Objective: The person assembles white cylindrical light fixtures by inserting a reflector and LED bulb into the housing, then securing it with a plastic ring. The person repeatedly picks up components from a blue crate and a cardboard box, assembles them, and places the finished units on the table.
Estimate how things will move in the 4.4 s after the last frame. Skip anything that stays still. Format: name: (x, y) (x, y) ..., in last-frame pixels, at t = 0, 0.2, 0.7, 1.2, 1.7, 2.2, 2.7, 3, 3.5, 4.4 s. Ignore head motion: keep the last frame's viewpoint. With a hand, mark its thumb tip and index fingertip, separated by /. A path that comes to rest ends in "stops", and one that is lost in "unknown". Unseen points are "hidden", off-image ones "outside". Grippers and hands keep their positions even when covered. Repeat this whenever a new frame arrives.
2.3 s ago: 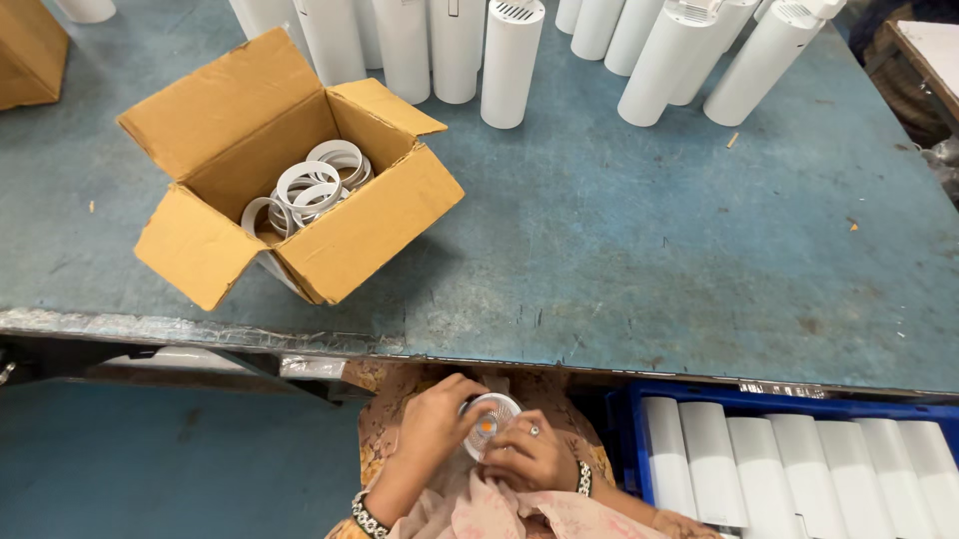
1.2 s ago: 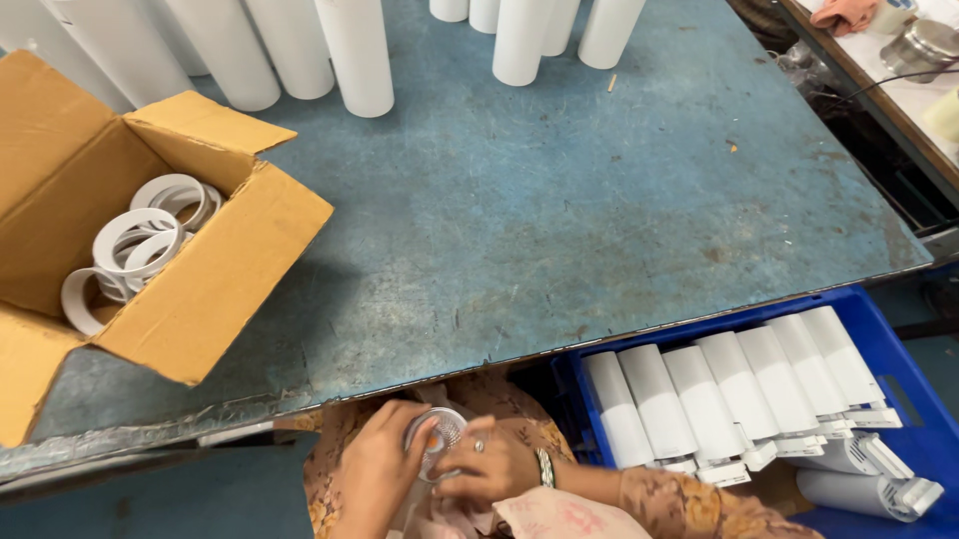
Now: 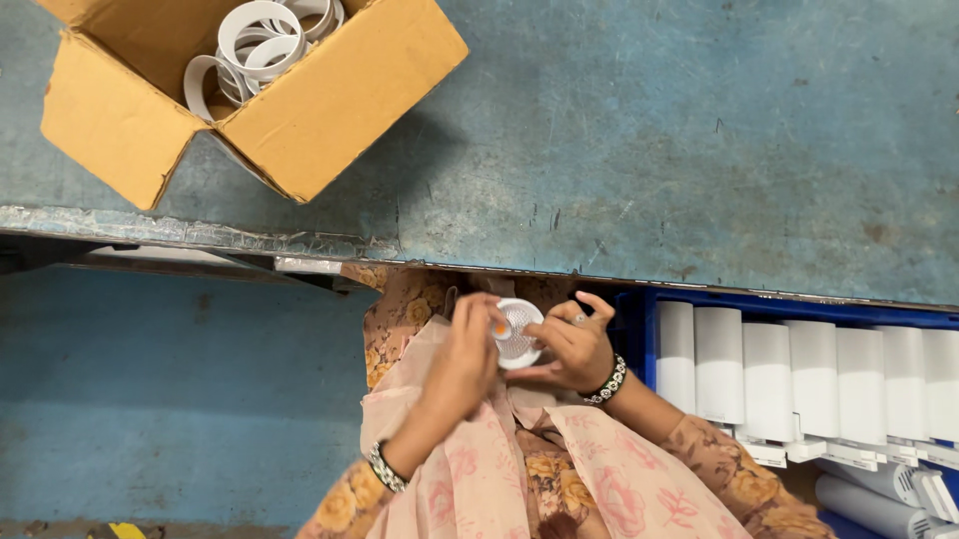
left hand: (490, 335)/(498, 312) (507, 320)/(507, 296) (479, 326)/(488, 308) (490, 305)/(497, 292) (497, 304)/(501, 290) (495, 310)/(494, 293) (486, 316)/(489, 303) (504, 309)/(493, 295) (501, 317)/(487, 299) (496, 323)/(484, 300)
right hand: (509, 370)/(531, 333) (515, 364)/(523, 339) (510, 360)/(527, 335) (505, 357)/(517, 340) (506, 361)/(521, 345) (507, 362)/(526, 343) (507, 366)/(531, 340) (501, 378)/(498, 368) (495, 377)/(501, 356) (509, 362)/(521, 345)

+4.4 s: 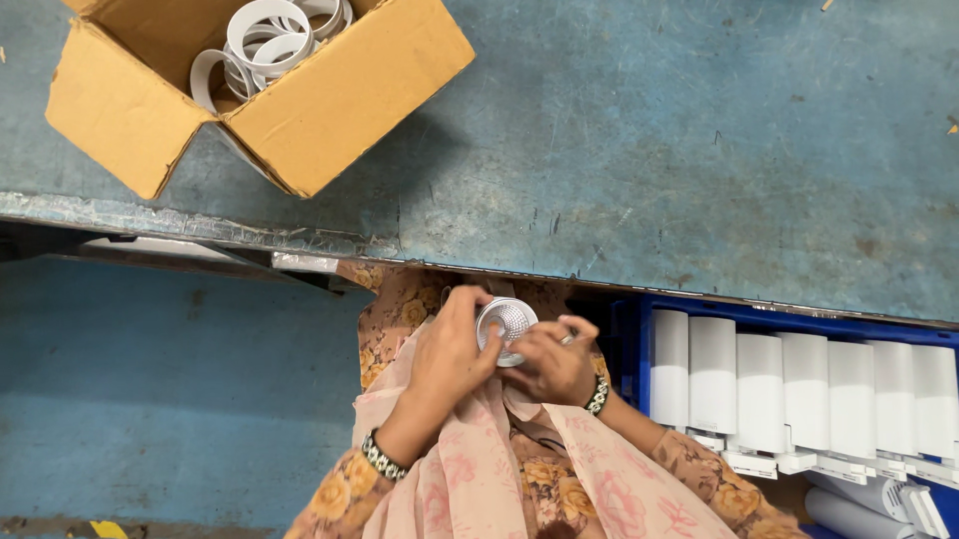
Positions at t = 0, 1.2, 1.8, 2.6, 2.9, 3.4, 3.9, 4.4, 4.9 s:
white cylindrical light fixture: (505, 328) (503, 332) (500, 326) (509, 320) (513, 329) (517, 325) (509, 324) (475, 318) (460, 330)
white plastic ring: (505, 331) (500, 335) (498, 327) (504, 324) (510, 330) (515, 327) (506, 326) (464, 337) (444, 335)
left hand: (496, 326)/(485, 302) (488, 311)/(480, 292) (482, 310)/(475, 295) (500, 311)/(488, 289) (493, 318)/(489, 305) (498, 313)/(485, 307) (496, 305)/(484, 302) (442, 324)/(443, 308) (453, 387)/(454, 320)
right hand: (506, 366)/(519, 349) (492, 370)/(498, 368) (487, 367)/(512, 360) (492, 370)/(491, 363) (504, 365)/(526, 351) (510, 363)/(529, 350) (499, 365)/(516, 351) (491, 353)/(491, 281) (477, 378)/(455, 290)

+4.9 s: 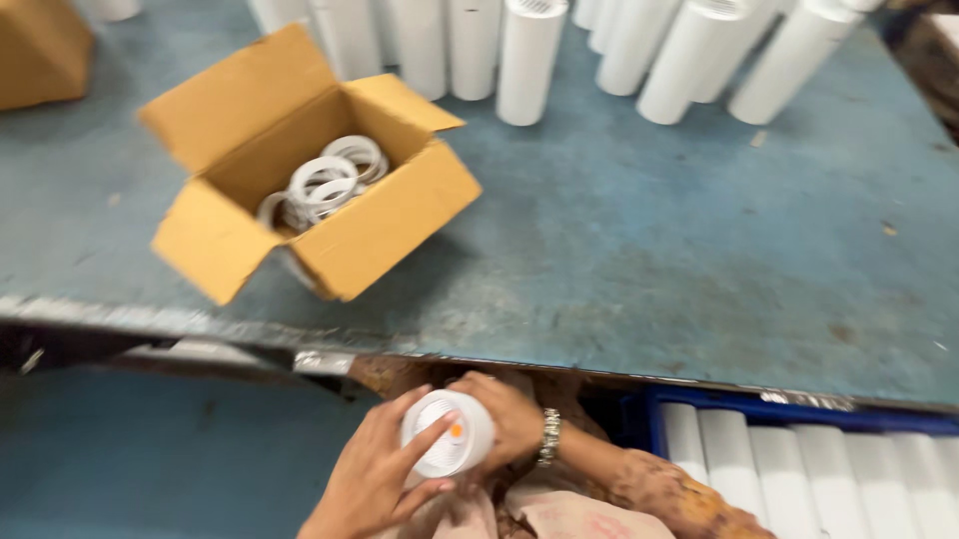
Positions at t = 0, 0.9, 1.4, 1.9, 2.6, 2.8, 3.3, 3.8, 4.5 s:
white cylindrical light fixture: (454, 431) (506, 447) (497, 442) (504, 448) (500, 447) (511, 451) (510, 441) (516, 416) (611, 420)
white plastic ring: (439, 436) (493, 435) (471, 444) (470, 449) (483, 446) (477, 431) (277, 166) (247, 212) (247, 212)
left hand: (449, 487)/(447, 418) (465, 483)/(508, 436) (482, 432)/(463, 372) (459, 462)/(509, 423) (466, 481)/(491, 413) (487, 446)/(463, 400) (297, 201)/(246, 129) (514, 474)/(495, 352) (641, 445)/(617, 344)
right hand: (474, 482)/(449, 394) (501, 498)/(508, 410) (497, 496)/(504, 413) (504, 495)/(505, 417) (500, 503)/(504, 414) (500, 507)/(506, 418) (503, 496)/(516, 413) (514, 473)/(519, 392) (690, 457)/(654, 437)

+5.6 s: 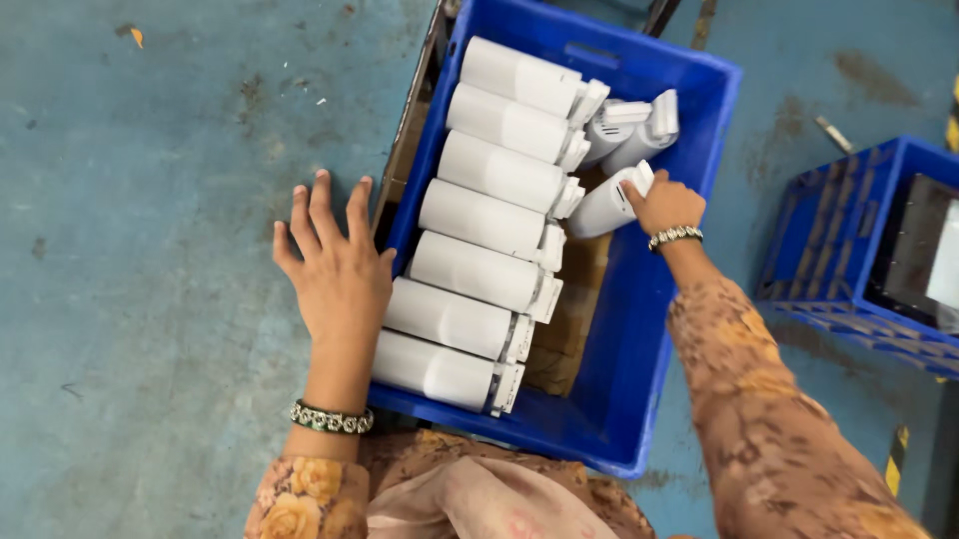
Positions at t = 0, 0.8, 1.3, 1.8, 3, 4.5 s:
white cylindrical light fixture: (608, 204) (631, 155) (626, 162) hidden hidden hidden
left hand: (390, 250)/(360, 177) (405, 223)/(373, 151) (409, 241)/(376, 163) (252, 500)/(237, 458) outside outside
right hand: (624, 182)/(664, 185) (637, 146)/(680, 117) (631, 156)/(667, 118) unknown

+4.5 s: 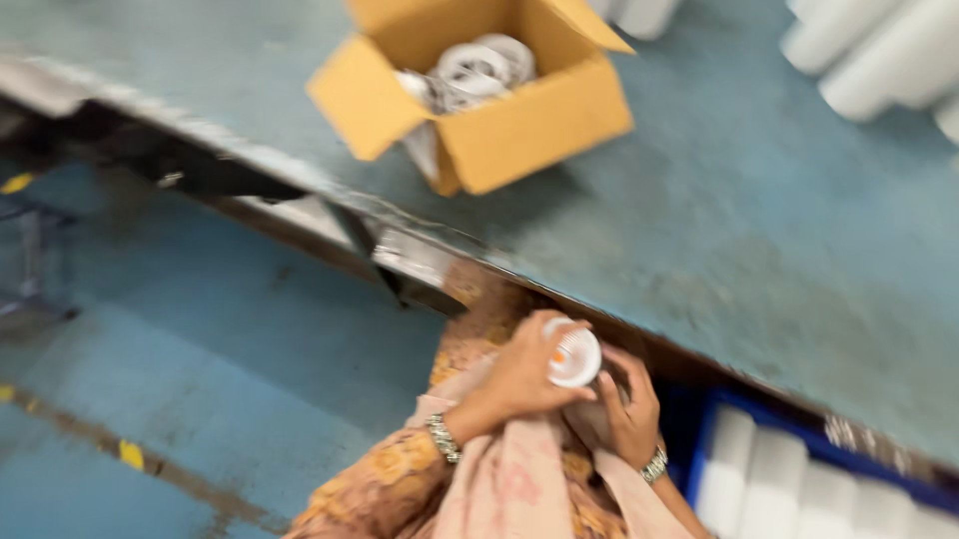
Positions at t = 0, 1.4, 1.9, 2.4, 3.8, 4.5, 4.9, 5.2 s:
left hand: (583, 386)/(577, 322) (573, 356)/(565, 342) (572, 370)/(580, 339) (555, 361)/(554, 330) (566, 358)/(573, 331) (556, 355)/(554, 347) stops
right hand: (603, 378)/(606, 360) (565, 414)/(562, 400) unknown

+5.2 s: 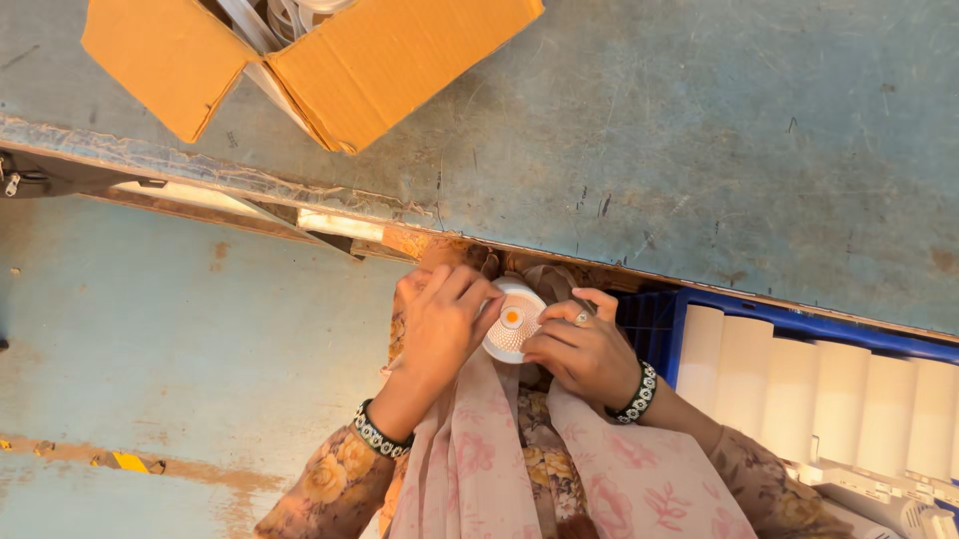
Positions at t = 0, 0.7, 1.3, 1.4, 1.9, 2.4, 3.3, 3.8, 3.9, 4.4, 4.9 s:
left hand: (501, 300)/(494, 299) (515, 303)/(505, 299) (524, 303)/(515, 296) (514, 304)/(504, 298) (511, 300)/(501, 294) (499, 308)/(486, 309) (493, 318)/(483, 320) (506, 304)/(495, 299) (505, 308)/(495, 304) (494, 325)/(479, 315) (493, 317)/(480, 313)
right hand: (533, 354)/(530, 351) (537, 361)/(532, 367) (523, 371)/(520, 372) (540, 358)/(534, 364) (523, 360)/(517, 361) (554, 346)/(547, 347) (556, 341)/(552, 345) (522, 366)/(525, 361) (526, 371)/(528, 365) (538, 374)/(540, 357) (534, 369)/(540, 361)

